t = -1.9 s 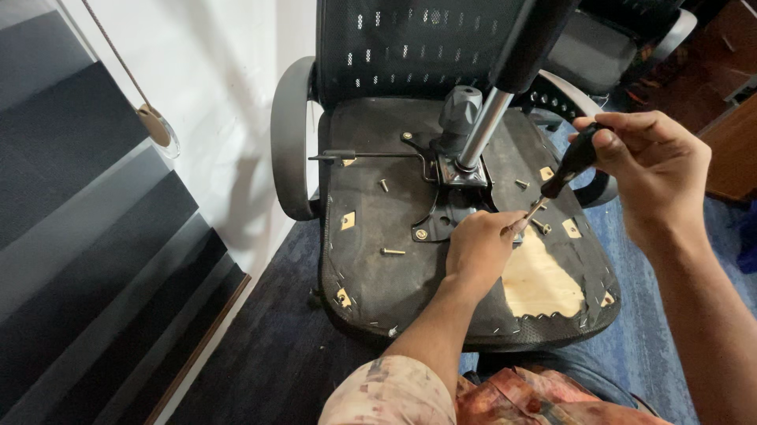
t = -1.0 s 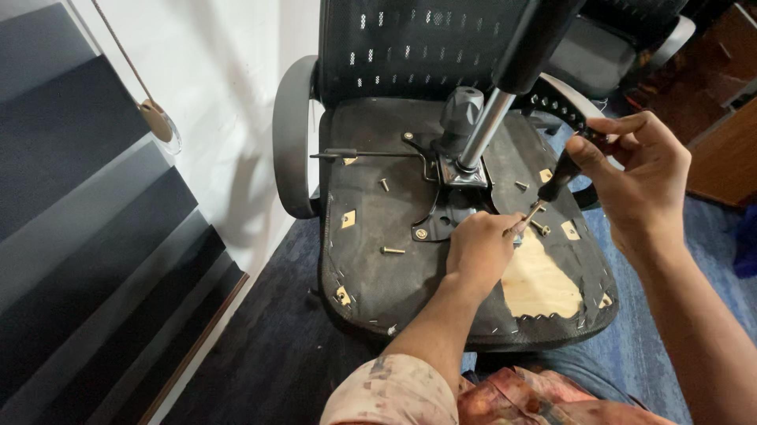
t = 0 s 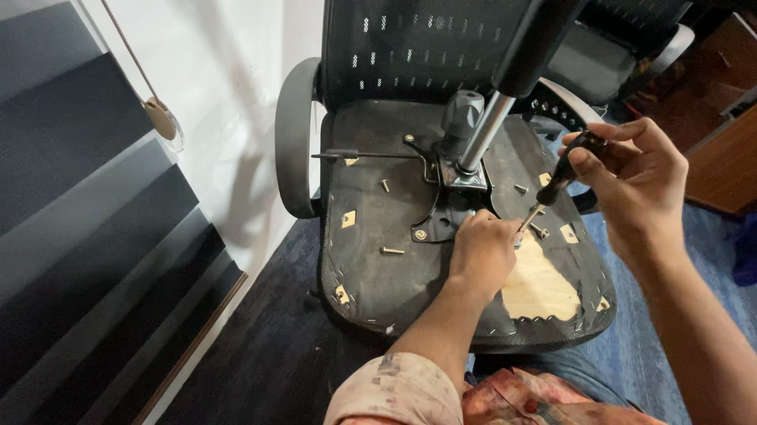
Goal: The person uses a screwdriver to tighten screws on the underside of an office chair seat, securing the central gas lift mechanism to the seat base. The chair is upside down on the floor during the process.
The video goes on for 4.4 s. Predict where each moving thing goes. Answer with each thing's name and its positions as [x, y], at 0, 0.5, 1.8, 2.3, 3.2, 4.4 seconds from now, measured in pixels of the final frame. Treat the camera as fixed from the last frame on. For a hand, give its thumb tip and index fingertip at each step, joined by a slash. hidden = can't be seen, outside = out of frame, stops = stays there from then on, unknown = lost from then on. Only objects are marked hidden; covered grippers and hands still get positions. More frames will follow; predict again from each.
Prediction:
black-handled screwdriver: [552, 189] [556, 188] [443, 172] [443, 174] [441, 175] [448, 176]
left hand: [518, 237]/[522, 228] [518, 234]/[522, 229] [431, 221]/[426, 209] [429, 224]/[428, 217] [429, 221]/[425, 222] [429, 230]/[427, 216]
right hand: [574, 148]/[593, 138] [581, 140]/[599, 125] [459, 139]/[454, 111] [459, 140]/[459, 118] [448, 143]/[461, 123] [458, 130]/[473, 121]

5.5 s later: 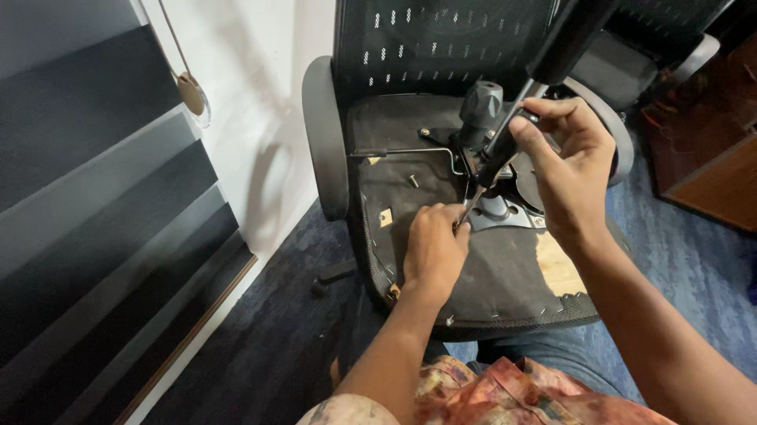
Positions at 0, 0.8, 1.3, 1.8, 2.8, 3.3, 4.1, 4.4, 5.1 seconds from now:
black-handled screwdriver: [491, 171] [494, 168] [497, 166] [495, 169] [506, 168] [511, 170] [508, 167] [504, 167] [506, 173]
left hand: [467, 224]/[464, 213] outside [472, 214]/[458, 184] [463, 217]/[462, 211] [474, 219]/[472, 212] [474, 225]/[471, 214] [467, 222]/[457, 218] stops
right hand: [516, 123]/[526, 110] [533, 112]/[534, 109] [533, 108]/[539, 106] [527, 113]/[533, 113] [546, 122]/[551, 109] [554, 118]/[556, 107] [544, 121]/[550, 114] [552, 120]/[547, 110] [538, 117]/[549, 119]

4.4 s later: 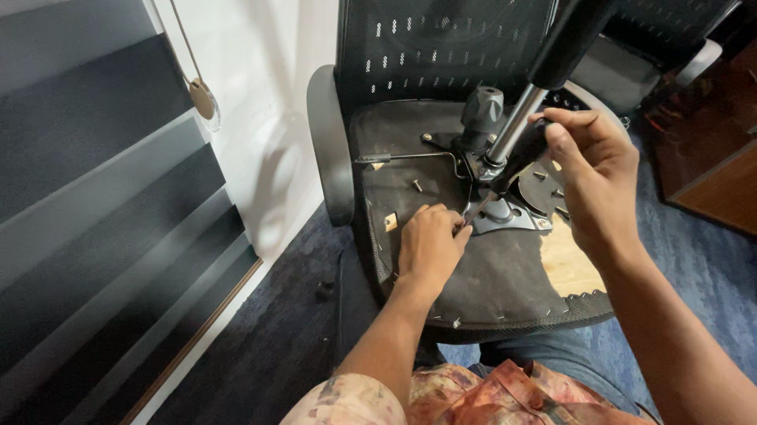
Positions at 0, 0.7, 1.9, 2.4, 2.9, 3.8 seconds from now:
right hand: [551, 131]/[546, 120] [538, 128]/[549, 129] [544, 127]/[553, 117] [551, 128]/[556, 121] [557, 124]/[563, 117] [545, 127]/[557, 132]

